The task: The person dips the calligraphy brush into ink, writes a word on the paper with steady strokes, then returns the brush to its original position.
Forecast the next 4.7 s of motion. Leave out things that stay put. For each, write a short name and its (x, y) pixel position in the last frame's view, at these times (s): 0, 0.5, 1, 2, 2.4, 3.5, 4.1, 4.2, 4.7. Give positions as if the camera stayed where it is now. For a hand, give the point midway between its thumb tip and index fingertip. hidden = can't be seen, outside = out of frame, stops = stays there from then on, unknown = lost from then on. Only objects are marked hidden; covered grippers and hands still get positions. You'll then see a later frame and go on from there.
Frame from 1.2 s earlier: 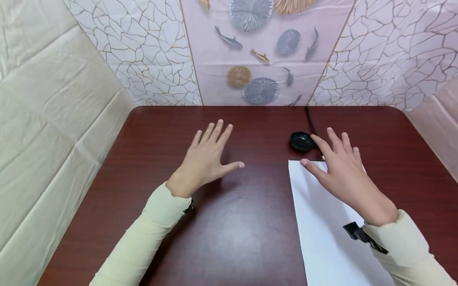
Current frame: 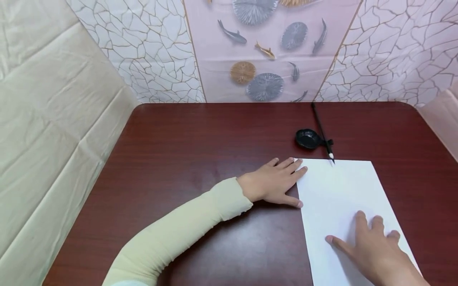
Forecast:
white sheet of paper: (348, 220) (351, 219) (348, 220) (328, 221) (318, 220) (289, 208) (282, 200) (280, 200) (278, 197)
left hand: (308, 185) (307, 188) (303, 190) (276, 207) (270, 221) (250, 241) (251, 253) (251, 248) (242, 197)
right hand: (346, 227) (347, 228) (343, 231) (323, 232) (318, 233) (296, 213) (288, 205) stops

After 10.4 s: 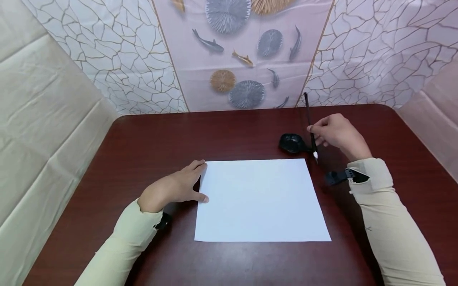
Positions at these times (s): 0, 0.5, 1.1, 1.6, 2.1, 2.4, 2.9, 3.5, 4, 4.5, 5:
black calligraphy brush: (311, 128) (322, 109) (328, 88) (300, 107) (298, 113) (285, 122) (266, 140) (251, 154) (249, 156) (247, 157) (241, 162)
right hand: (312, 131) (318, 120) (312, 114) (280, 135) (274, 137) (266, 144) (254, 156) (244, 165) (240, 167) (240, 167) (237, 174)

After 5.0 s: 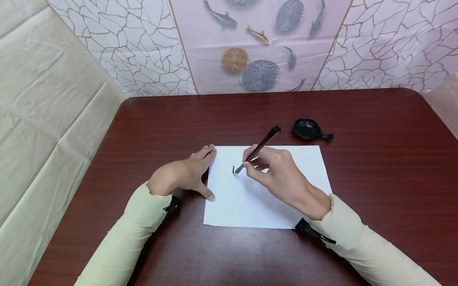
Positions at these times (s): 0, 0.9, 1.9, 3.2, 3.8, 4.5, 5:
black calligraphy brush: (257, 149) (261, 147) (260, 146) (262, 144) (265, 143) (271, 143) (282, 147)
right hand: (250, 162) (252, 158) (255, 161) (257, 160) (259, 154) (261, 152) (269, 153)

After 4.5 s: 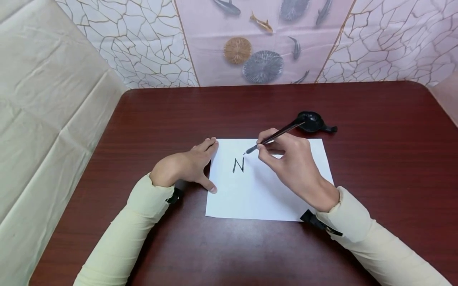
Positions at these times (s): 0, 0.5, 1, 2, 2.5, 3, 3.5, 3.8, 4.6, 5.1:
black calligraphy brush: (275, 137) (286, 140) (281, 144) (275, 147) (279, 142) (285, 137) (301, 132) (310, 134) (298, 142) (291, 145)
right hand: (265, 145) (272, 146) (270, 152) (269, 160) (273, 155) (277, 148) (285, 141) (290, 142) (282, 151) (282, 154)

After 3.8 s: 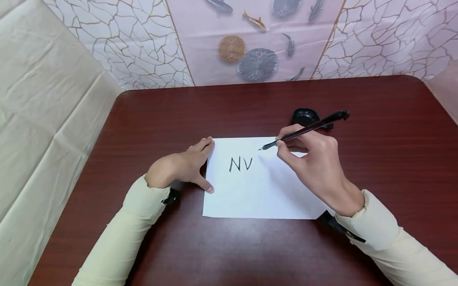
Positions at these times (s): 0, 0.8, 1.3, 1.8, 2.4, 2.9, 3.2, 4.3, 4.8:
black calligraphy brush: (304, 131) (293, 140) (285, 143) (283, 144) (302, 133) (309, 129) (306, 130) (294, 137) (291, 138)
right hand: (284, 140) (277, 149) (277, 152) (275, 158) (285, 148) (290, 141) (288, 142) (283, 148) (283, 151)

